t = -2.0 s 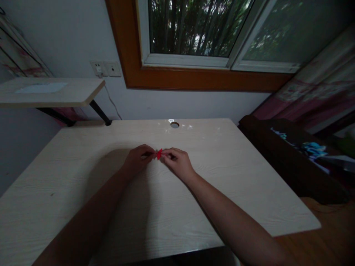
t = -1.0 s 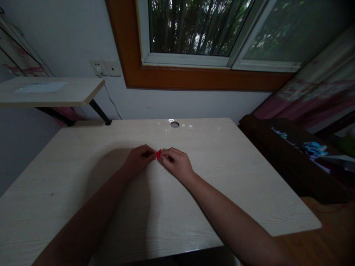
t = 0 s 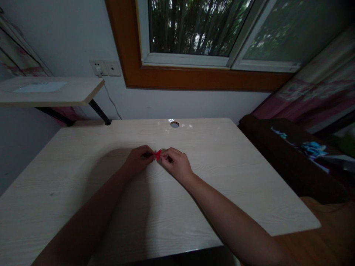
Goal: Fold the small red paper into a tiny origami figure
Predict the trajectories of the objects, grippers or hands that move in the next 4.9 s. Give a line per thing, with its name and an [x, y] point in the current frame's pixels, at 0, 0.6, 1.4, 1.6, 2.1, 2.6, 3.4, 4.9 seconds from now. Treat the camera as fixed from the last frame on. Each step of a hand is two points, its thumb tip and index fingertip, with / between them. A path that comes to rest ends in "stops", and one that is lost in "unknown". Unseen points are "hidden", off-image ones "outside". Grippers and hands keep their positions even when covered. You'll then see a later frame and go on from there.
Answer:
small red folded paper: [158, 154] [158, 155] [158, 154] [157, 155] [155, 152] [157, 151] [163, 147] [159, 148]
left hand: [156, 156]/[154, 157] [155, 157]/[153, 158] [157, 156]/[158, 153] [157, 156]/[157, 155] [155, 153]/[155, 152] [145, 143]/[150, 143] [148, 145]/[148, 143] [152, 149]/[151, 150]
right hand: [161, 158]/[160, 158] [161, 158]/[160, 158] [162, 156]/[160, 154] [161, 157]/[158, 155] [162, 154]/[161, 154] [165, 153]/[163, 154] [172, 148]/[170, 149] [167, 150]/[165, 150]

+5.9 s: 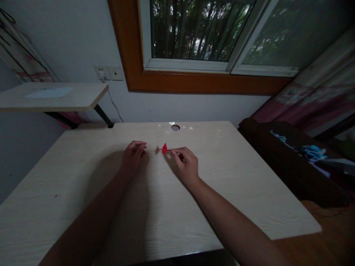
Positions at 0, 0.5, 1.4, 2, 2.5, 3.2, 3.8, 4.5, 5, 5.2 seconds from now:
small red folded paper: [165, 149] [166, 150] [164, 150] [165, 150] [165, 150] [165, 151] [161, 156] stops
left hand: [144, 145]/[145, 145] [143, 145]/[145, 145] [145, 147]/[148, 148] [146, 146]/[148, 147] [146, 147]/[149, 148] [147, 148]/[150, 149] [156, 158]/[159, 151] [157, 159]/[157, 158] [157, 159]/[157, 160] [153, 155]/[153, 152]
right hand: [173, 153]/[171, 153] [174, 153]/[171, 154] [173, 153]/[170, 153] [174, 152]/[171, 153] [173, 153]/[171, 153] [172, 153]/[170, 154] [170, 155]/[168, 157] [165, 159]/[164, 154] stops

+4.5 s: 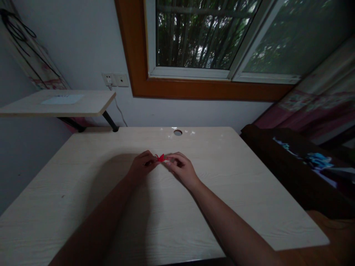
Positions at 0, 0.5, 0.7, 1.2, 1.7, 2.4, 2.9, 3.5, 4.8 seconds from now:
left hand: [159, 163]/[159, 162] [159, 163]/[159, 164] [155, 159]/[155, 156] [159, 162]/[163, 160] [159, 163]/[162, 160] [160, 164]/[159, 169] [158, 162]/[156, 169] [158, 161]/[156, 171] [158, 162]/[160, 162]
right hand: [167, 163]/[166, 158] [168, 162]/[166, 162] [168, 162]/[166, 161] [167, 163]/[166, 164] [166, 165]/[164, 163] [167, 162]/[165, 162] [166, 164]/[164, 158] [165, 165]/[163, 165] [164, 165]/[164, 164]

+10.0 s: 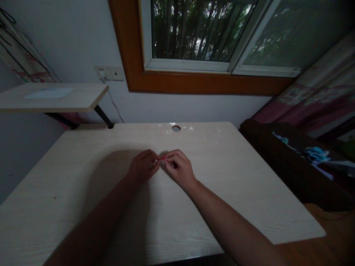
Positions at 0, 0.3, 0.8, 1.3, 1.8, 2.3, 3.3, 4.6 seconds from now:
right hand: [165, 162]/[165, 163] [165, 162]/[165, 163] [167, 157]/[167, 158] [166, 159]/[165, 160] [166, 159]/[165, 159] [166, 160]/[165, 159] [163, 162]/[169, 146] [165, 159]/[166, 152]

